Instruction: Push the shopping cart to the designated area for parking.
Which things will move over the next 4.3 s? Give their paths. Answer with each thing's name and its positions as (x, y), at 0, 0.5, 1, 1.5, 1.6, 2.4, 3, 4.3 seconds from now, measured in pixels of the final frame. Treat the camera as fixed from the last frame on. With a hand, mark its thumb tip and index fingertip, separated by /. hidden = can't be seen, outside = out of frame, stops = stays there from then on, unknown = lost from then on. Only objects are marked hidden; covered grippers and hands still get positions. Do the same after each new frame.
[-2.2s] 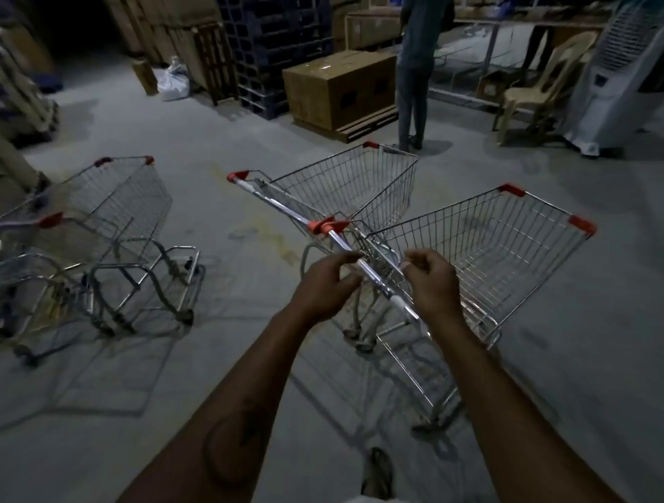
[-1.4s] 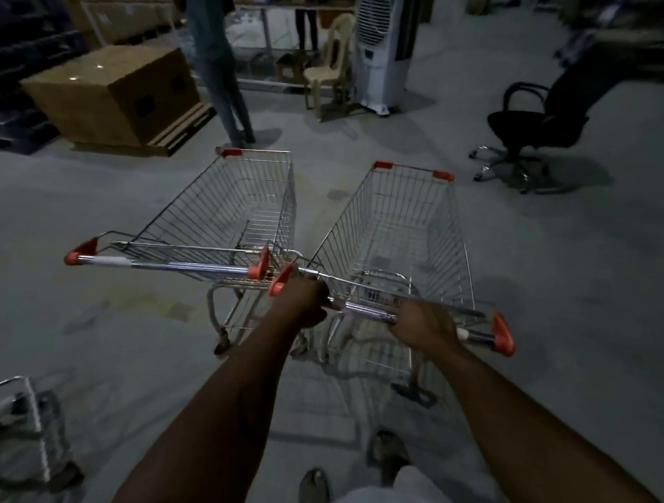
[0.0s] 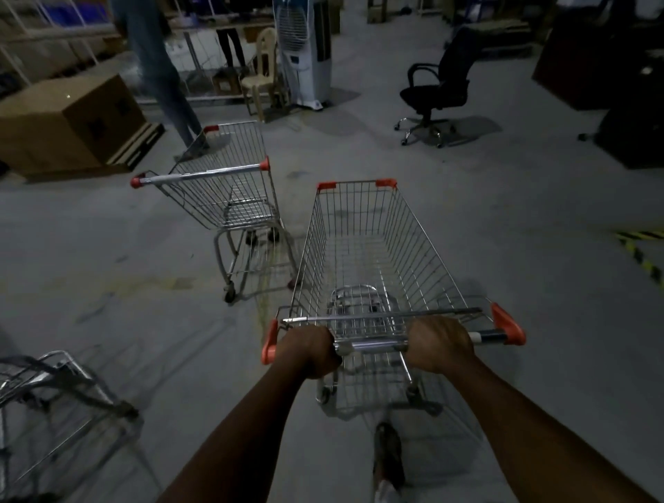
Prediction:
wire shopping cart with two red front corners: (365, 275) (373, 409) outside outside outside outside outside outside
left hand: (335, 357)/(323, 355) outside outside outside outside outside (552, 502)/(531, 489) (649, 228)/(658, 207)
right hand: (413, 352)/(421, 347) outside outside outside outside outside outside outside

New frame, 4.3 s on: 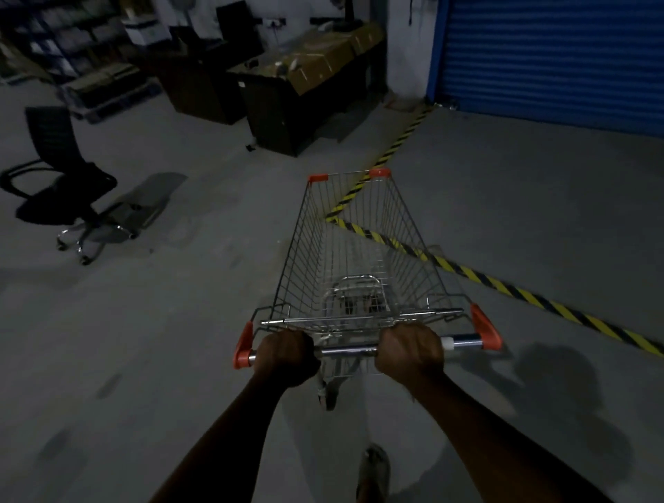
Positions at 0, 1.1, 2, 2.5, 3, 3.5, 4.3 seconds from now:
wire shopping cart with two red front corners: (355, 272) (391, 170) (421, 124) (430, 120) (421, 127) (415, 131) (421, 130)
left hand: (316, 369)/(301, 356) (336, 149)/(331, 147) (373, 91)/(368, 94) (382, 84)/(379, 84) (376, 90)/(371, 94) (378, 97)/(375, 97) (384, 104)/(386, 98)
right hand: (385, 351)/(393, 349) (374, 162)/(376, 154) (404, 91)/(409, 92) (404, 83)/(413, 86) (403, 89)/(408, 92) (407, 97)/(409, 97) (407, 98)/(411, 99)

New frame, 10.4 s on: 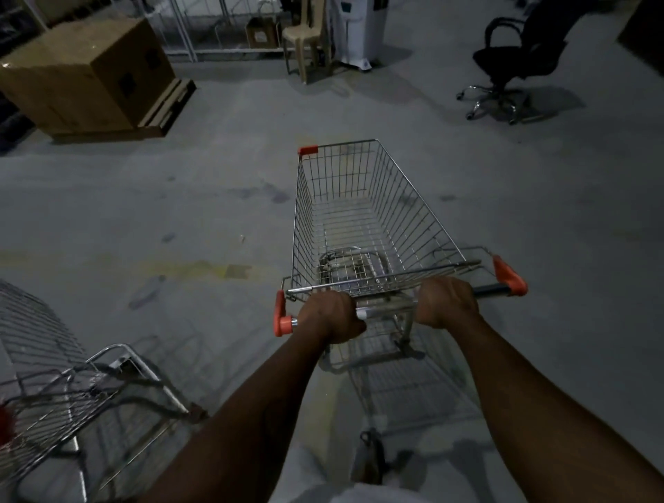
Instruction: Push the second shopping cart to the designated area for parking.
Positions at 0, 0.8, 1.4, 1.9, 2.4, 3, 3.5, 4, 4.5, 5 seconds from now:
wire shopping cart with one red front corner: (361, 239) (439, 376) outside outside outside outside outside outside outside outside
left hand: (362, 327)/(346, 323) outside outside outside outside outside outside outside outside outside
right hand: (422, 314)/(431, 307) outside outside unknown

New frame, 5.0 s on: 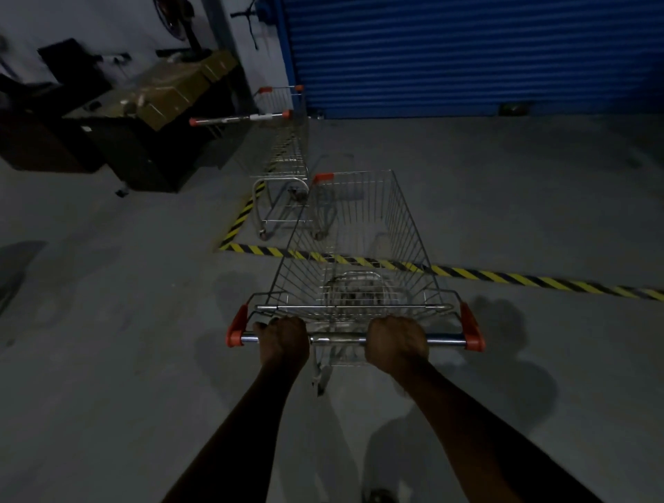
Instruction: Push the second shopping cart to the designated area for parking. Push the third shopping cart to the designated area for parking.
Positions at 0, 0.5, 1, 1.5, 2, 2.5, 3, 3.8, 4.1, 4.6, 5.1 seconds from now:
wire shopping cart with one red front corner: (355, 270) (371, 204) (374, 168) (364, 137) (361, 126) (365, 132) (365, 132) (359, 128) (357, 139) stops
left hand: (293, 336)/(292, 340) (322, 214)/(321, 221) (334, 159)/(332, 164) (334, 124)/(333, 128) (331, 108)/(330, 113) (335, 115)/(333, 117) (337, 120)/(334, 121) (344, 108)/(344, 103) (349, 84)/(349, 83) (343, 79)/(345, 75) (403, 84)/(408, 78)
right hand: (372, 341)/(379, 339) (380, 231)/(387, 228) (377, 162)/(383, 162) (372, 120)/(376, 121) (363, 107)/(368, 108) (365, 114)/(370, 115) (367, 115)/(373, 116) (363, 108)/(364, 104) (369, 93)/(373, 90) (367, 82)/(375, 76) (429, 90)/(450, 89)

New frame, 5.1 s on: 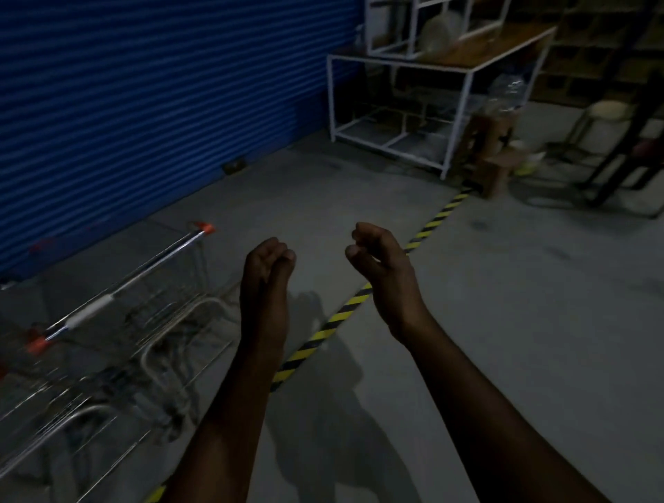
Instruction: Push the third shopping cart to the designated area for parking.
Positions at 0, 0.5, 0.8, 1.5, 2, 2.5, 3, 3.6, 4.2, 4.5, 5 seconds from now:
left hand: (289, 255)/(279, 239) outside outside outside outside outside outside outside outside outside outside
right hand: (348, 247)/(355, 227) outside outside outside unknown

